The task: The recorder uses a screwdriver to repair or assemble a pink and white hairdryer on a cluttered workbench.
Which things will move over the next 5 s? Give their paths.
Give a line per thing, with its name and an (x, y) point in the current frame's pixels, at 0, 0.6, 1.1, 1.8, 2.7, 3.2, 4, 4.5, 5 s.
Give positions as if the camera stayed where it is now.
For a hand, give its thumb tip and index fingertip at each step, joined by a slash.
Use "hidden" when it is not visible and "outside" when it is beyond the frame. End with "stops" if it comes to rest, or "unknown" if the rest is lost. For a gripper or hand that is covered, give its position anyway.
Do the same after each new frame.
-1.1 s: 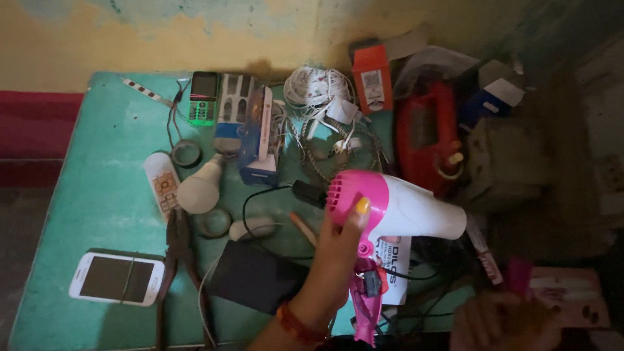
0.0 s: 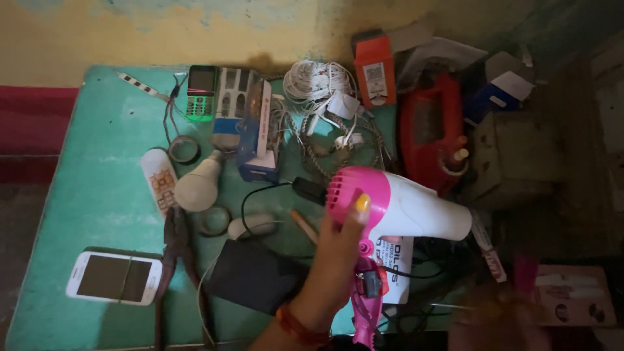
yellow-handled screwdriver: (492, 312) (479, 304) (472, 302) (470, 299) (456, 313) (451, 312) (464, 300) (410, 308) (410, 305)
left hand: (360, 205)/(366, 192) (362, 208)/(369, 197) (363, 206)/(373, 193) (362, 203)/(370, 196) (362, 208)/(370, 194) (365, 207)/(379, 197) (365, 206)/(368, 196) (366, 201)/(372, 195) (364, 202)/(369, 200)
right hand: (511, 299)/(485, 297) (514, 306)/(507, 291) (507, 305)/(482, 298) (503, 309)/(479, 289) (476, 323)/(462, 303) (473, 324)/(456, 296) (447, 298)/(439, 286) (371, 306)/(386, 273) (381, 297)/(387, 273)

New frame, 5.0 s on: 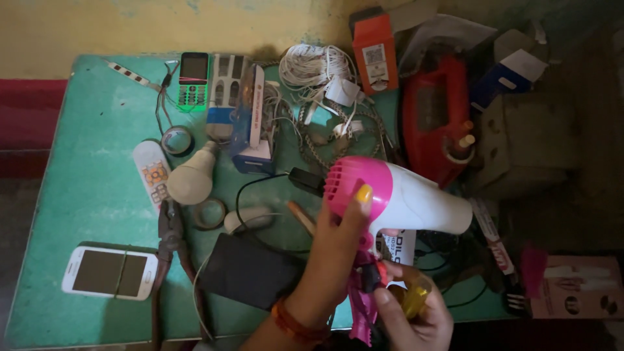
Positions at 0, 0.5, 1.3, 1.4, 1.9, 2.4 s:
yellow-handled screwdriver: (413, 300) (412, 303) (411, 298) (412, 298) (412, 296) (422, 288)
right hand: (383, 292)/(389, 267) (381, 291)/(387, 267) (384, 290)/(387, 267) (386, 289)/(388, 267) (387, 292)/(388, 269) (402, 289)/(385, 270)

